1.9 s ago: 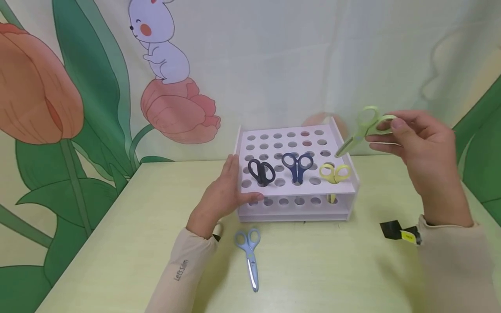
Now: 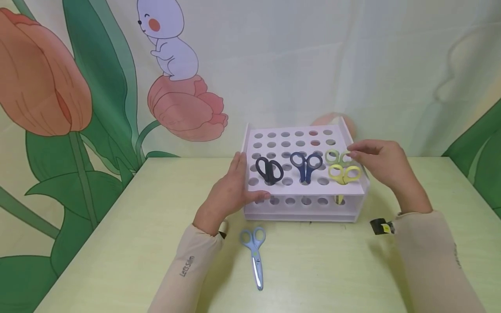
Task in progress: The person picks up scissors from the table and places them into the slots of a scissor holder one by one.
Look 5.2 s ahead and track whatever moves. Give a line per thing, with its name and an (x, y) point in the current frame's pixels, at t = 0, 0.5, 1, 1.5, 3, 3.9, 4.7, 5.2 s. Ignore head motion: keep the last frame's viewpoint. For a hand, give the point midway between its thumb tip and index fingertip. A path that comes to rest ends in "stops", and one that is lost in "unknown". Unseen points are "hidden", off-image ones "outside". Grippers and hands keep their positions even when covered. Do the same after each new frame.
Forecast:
light blue scissors: (255, 253) (255, 253) (255, 253) (255, 253) (255, 253) (254, 266) (256, 269) (264, 249)
left hand: (256, 172) (256, 172) (255, 172) (254, 171) (246, 163) stops
right hand: (341, 151) (347, 142) (335, 149) (298, 198) (261, 227) (262, 243) (264, 248) (266, 232)

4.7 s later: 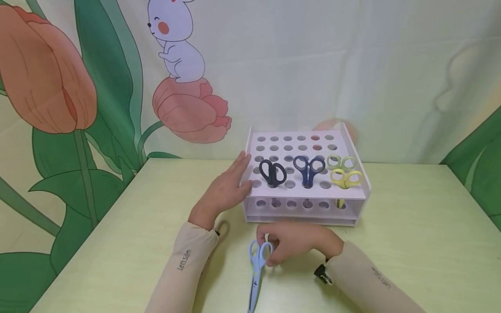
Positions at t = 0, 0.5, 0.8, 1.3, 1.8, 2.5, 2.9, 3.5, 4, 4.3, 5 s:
light blue scissors: (258, 270) (267, 250) (273, 245) (289, 203) (313, 170) (325, 132) (309, 150) (306, 157) (309, 161) stops
right hand: (266, 249) (268, 234) (270, 221) (291, 184) (326, 154) (341, 126) (316, 139) (311, 148) (313, 148) (318, 144) (337, 158)

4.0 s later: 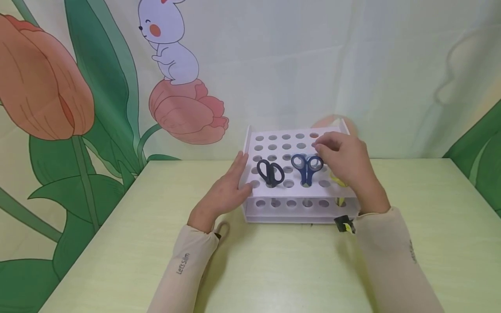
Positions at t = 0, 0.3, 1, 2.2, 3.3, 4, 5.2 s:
large beige-pink scissors: (222, 234) (222, 234) (222, 234) (222, 234) (213, 259) (232, 235) (226, 213)
right hand: (311, 146) (315, 142) (335, 156) (339, 170) stops

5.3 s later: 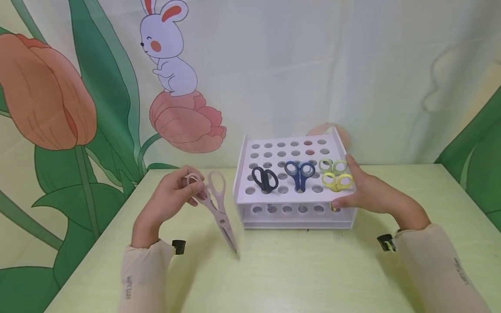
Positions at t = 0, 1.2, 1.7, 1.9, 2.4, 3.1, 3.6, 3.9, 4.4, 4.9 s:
large beige-pink scissors: (218, 213) (227, 158) (230, 154) (232, 153) (245, 154) (261, 158) (266, 163) stops
left hand: (207, 182) (212, 138) (211, 134) (212, 134) (224, 133) (250, 135) (258, 141) (257, 144) (257, 146) (253, 161)

